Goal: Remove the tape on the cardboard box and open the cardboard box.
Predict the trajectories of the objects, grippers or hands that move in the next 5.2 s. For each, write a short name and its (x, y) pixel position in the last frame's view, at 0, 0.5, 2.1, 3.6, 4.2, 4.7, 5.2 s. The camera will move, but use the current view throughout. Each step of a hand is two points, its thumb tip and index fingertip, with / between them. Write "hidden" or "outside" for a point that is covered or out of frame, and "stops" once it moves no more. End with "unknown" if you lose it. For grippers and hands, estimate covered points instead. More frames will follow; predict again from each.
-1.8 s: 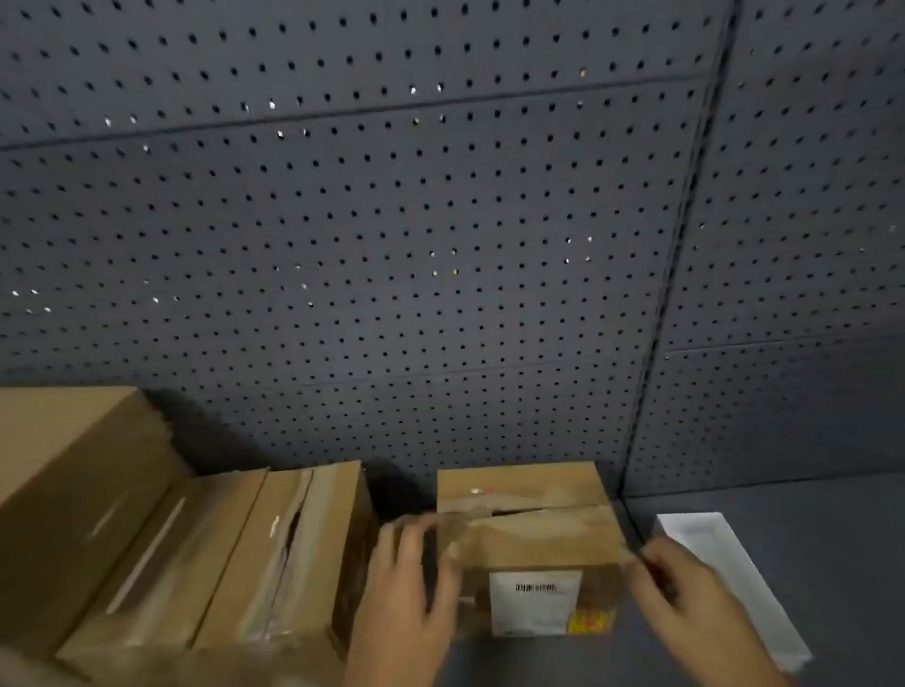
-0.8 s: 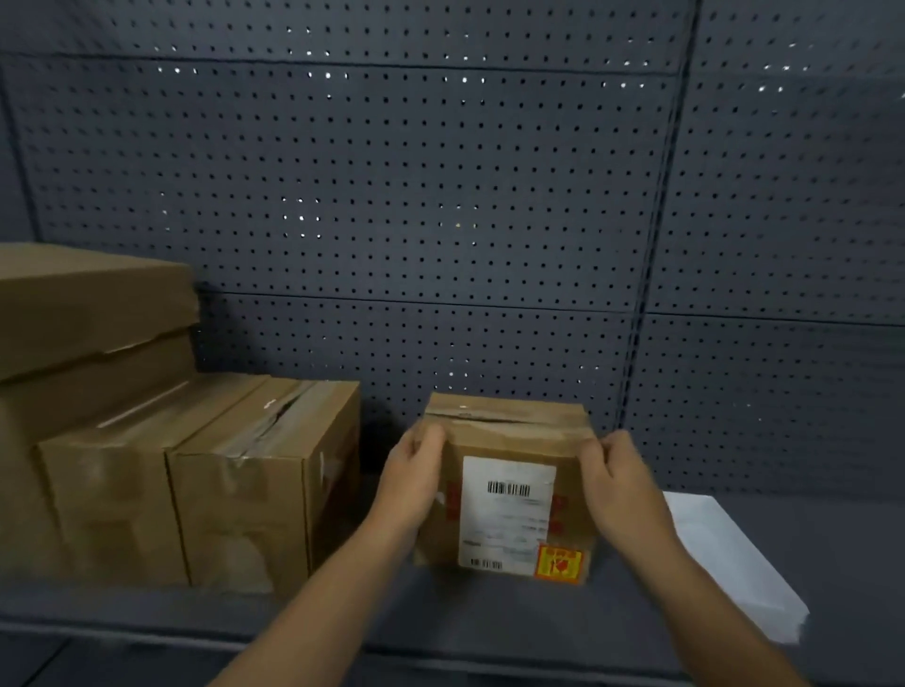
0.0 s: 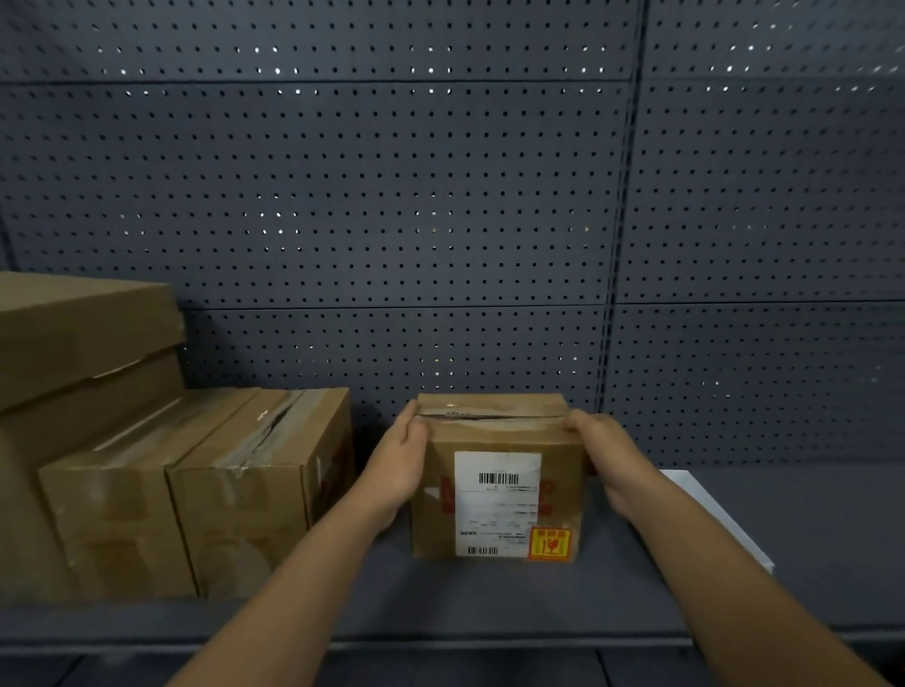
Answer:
small cardboard box with white label and yellow sticker: (498, 480) (495, 481) (491, 505) stops
strip of clear packing tape: (492, 421) (493, 418) (443, 403) (448, 403) (445, 405) (440, 405) (430, 406)
left hand: (419, 410)/(413, 393) (416, 411)/(417, 393) (444, 425)/(441, 404) (425, 391)/(428, 394) (419, 391)/(428, 397) (417, 400)/(423, 391) (413, 414)/(420, 399)
right hand: (561, 416)/(560, 431) (577, 431)/(564, 432) (479, 405)/(464, 381) (471, 397)/(462, 396) (469, 394)/(461, 395) (474, 390)/(460, 394) (439, 399)/(446, 391)

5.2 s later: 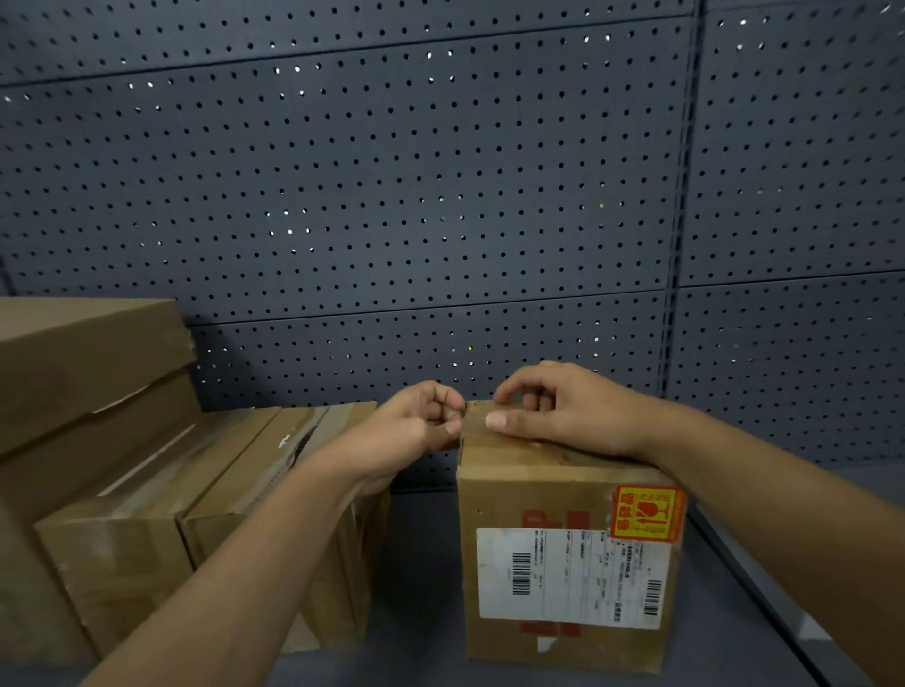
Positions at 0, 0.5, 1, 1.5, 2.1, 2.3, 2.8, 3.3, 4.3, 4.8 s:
strip of clear packing tape: (475, 424) (465, 427) (492, 428) (494, 426) (509, 427) (510, 426) (508, 431) (510, 432) (510, 426) (512, 423)
left hand: (454, 432)/(462, 413) (447, 439)/(442, 419) (475, 420)/(465, 419) (481, 422)/(477, 421) (505, 420)/(494, 413) (502, 419)/(494, 415) (496, 418)/(492, 416) (478, 419)/(489, 408) (478, 405)/(483, 382) (478, 402)/(481, 379)
right hand: (489, 417)/(493, 405) (485, 434)/(485, 401) (518, 409)/(499, 399) (519, 409)/(498, 397) (522, 404)/(499, 395) (521, 405)/(498, 395) (523, 403)/(498, 395) (521, 404)/(496, 396) (518, 428)/(504, 419) (528, 415)/(521, 410)

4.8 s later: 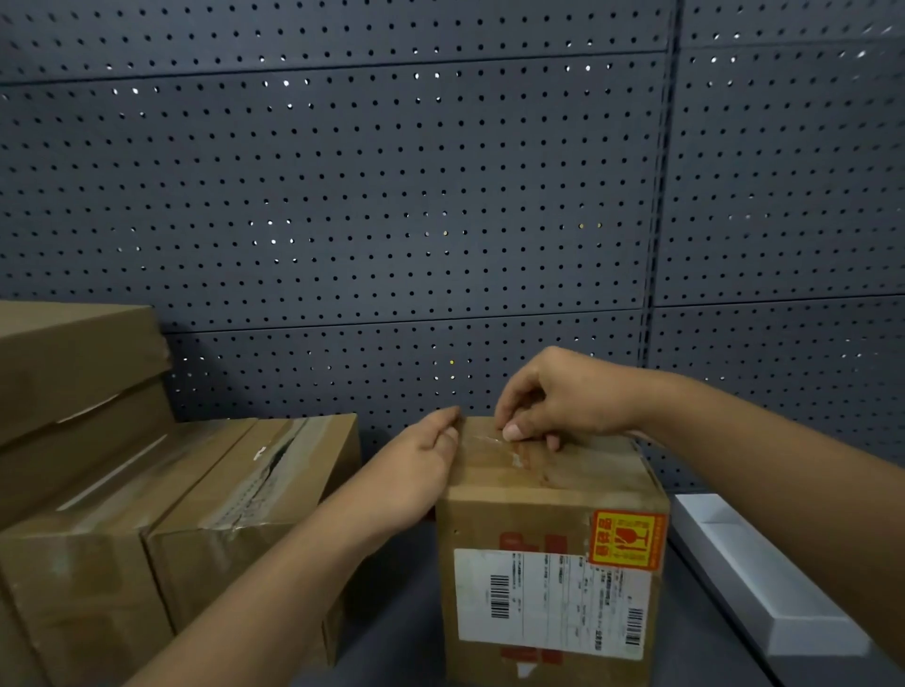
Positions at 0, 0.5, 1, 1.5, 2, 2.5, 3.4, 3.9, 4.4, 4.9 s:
small cardboard box with white label and yellow sticker: (552, 558) (552, 563) (560, 571) (560, 571) (560, 576) (558, 579) (559, 575) (558, 574) (561, 567) (562, 568)
strip of clear packing tape: (489, 439) (478, 440) (462, 444) (470, 442) (474, 449) (477, 448) (481, 438) (479, 439) (493, 436) (459, 427)
left hand: (456, 418)/(461, 394) (452, 411)/(462, 438) (466, 418)/(454, 459) (453, 422)/(465, 453) (475, 454)/(460, 470) (471, 455)/(454, 453) (490, 428)/(502, 435) (489, 434)/(495, 424) (485, 421)/(488, 436) (441, 407)/(460, 418)
right hand: (505, 431)/(499, 426) (483, 436)/(498, 434) (465, 431)/(482, 421) (492, 420)/(480, 422) (486, 426)/(478, 423) (500, 418)/(478, 432) (473, 428)/(475, 439) (475, 417)/(471, 428) (520, 438)/(485, 435) (472, 422)/(500, 447)

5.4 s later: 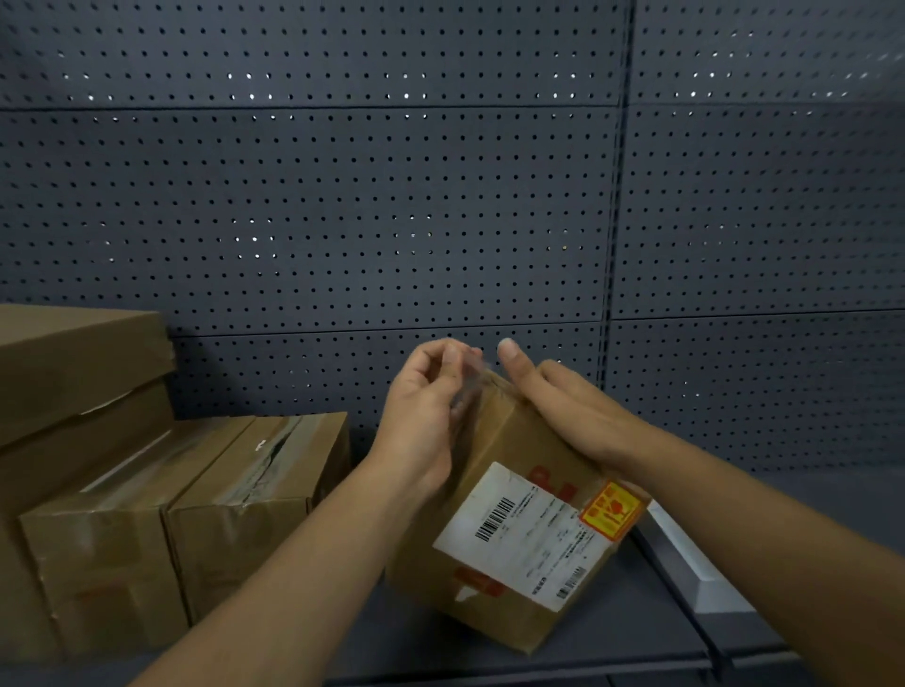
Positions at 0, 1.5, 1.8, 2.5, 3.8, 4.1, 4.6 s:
small cardboard box with white label and yellow sticker: (518, 517) (443, 553) (453, 538) (453, 529) (517, 535) (521, 528) (534, 537)
strip of clear packing tape: (472, 377) (497, 417) (499, 426) (502, 444) (461, 443) (443, 437) (464, 445)
left hand: (456, 347)/(471, 353) (497, 420)/(475, 416) (532, 401)/(512, 454) (503, 417)/(503, 444) (414, 413)/(436, 432) (387, 410)/(416, 421) (476, 404)/(455, 423)
right hand: (497, 348)/(536, 408) (512, 438)/(522, 450) (523, 448)/(522, 451) (516, 428)/(520, 418) (528, 434)/(546, 441) (534, 431)/(553, 438) (546, 438)/(546, 433)

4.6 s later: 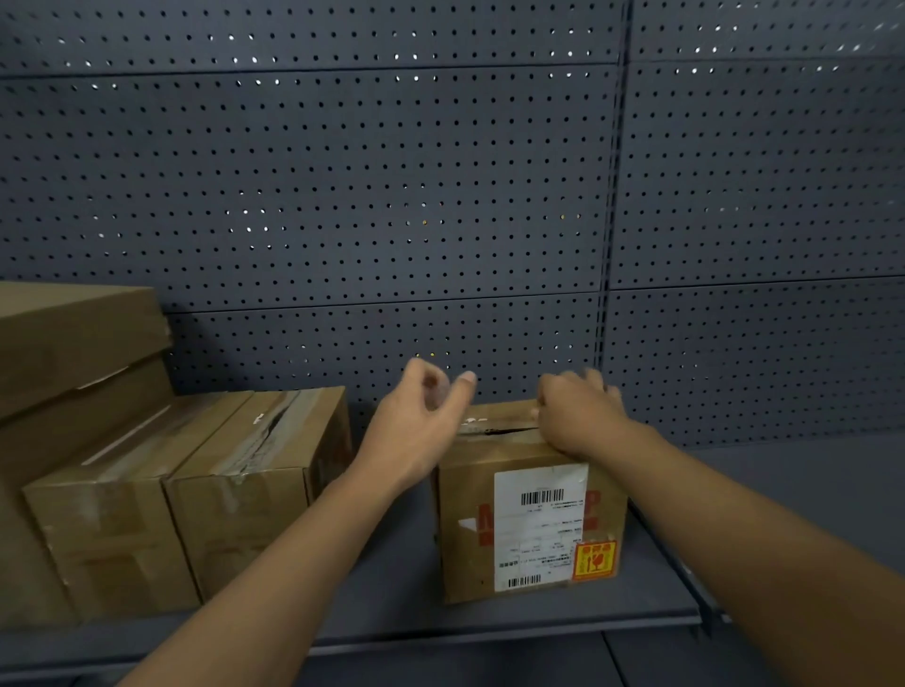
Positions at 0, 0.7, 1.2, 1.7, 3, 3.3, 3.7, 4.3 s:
small cardboard box with white label and yellow sticker: (530, 503) (526, 504) (526, 506) (527, 503) (529, 499) (537, 497) (541, 494) (524, 470)
strip of clear packing tape: (460, 414) (444, 418) (436, 420) hidden hidden hidden hidden (412, 490)
left hand: (471, 372)/(450, 392) (437, 416)/(436, 414) (423, 365)/(450, 424) (426, 406)/(426, 435) (407, 434)/(427, 458) (419, 413)/(447, 455) (442, 509)/(442, 515) (424, 460)/(432, 486)
right hand: (542, 407)/(542, 402) (507, 402)/(528, 409) (508, 402)/(526, 401) (505, 404)/(523, 403) (429, 412)/(472, 406) (404, 436)/(457, 404) (430, 433)/(468, 444) (480, 385)/(494, 392)

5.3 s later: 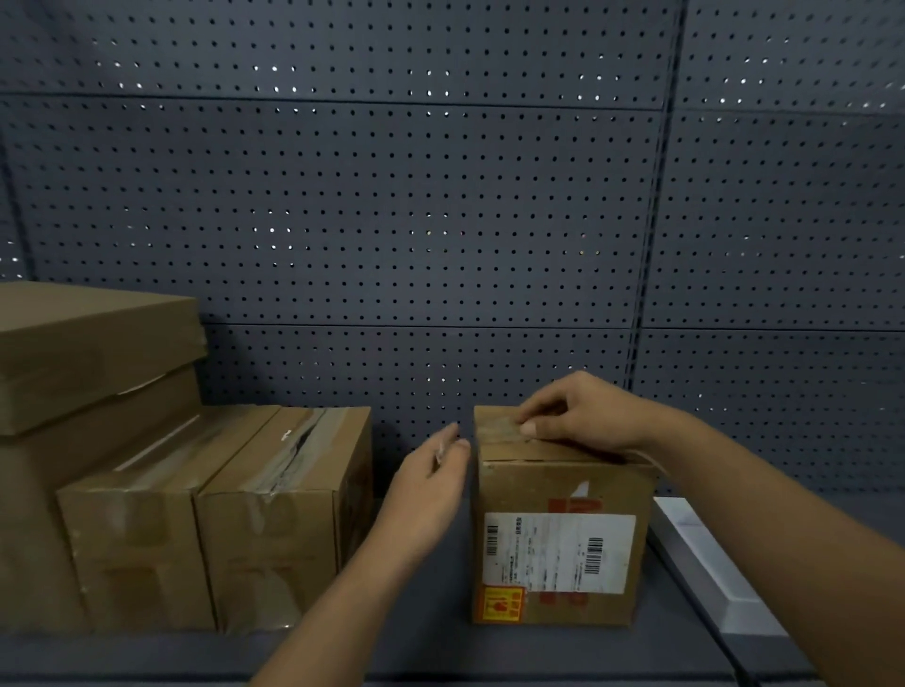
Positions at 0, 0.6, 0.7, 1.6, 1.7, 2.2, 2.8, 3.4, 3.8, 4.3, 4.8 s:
small cardboard box with white label and yellow sticker: (561, 521) (561, 523) (562, 523) (564, 524) (565, 526) (567, 531) (568, 531) (565, 533) (566, 531) (558, 469) (555, 485)
strip of clear packing tape: (441, 452) (485, 446) (486, 446) (484, 443) (483, 445) (479, 451) (480, 447) (482, 447) (482, 447) (460, 477) (455, 475)
left hand: (466, 434)/(459, 413) (506, 439)/(471, 399) (506, 437)/(472, 396) (498, 438)/(491, 404) (504, 437)/(495, 403) (504, 437)/(497, 402) (503, 438)/(480, 398) (502, 438)/(475, 405) (515, 434)/(487, 419) (494, 478)/(485, 427) (479, 463)/(484, 433)
right hand: (521, 424)/(510, 420) (512, 416)/(508, 419) (512, 416)/(508, 420) (528, 438)/(516, 429) (525, 439)/(513, 431) (525, 445)/(511, 433) (522, 424)/(515, 419) (512, 414)/(510, 421) (519, 407)/(512, 411) (518, 393)/(519, 411) (517, 414)/(513, 422)

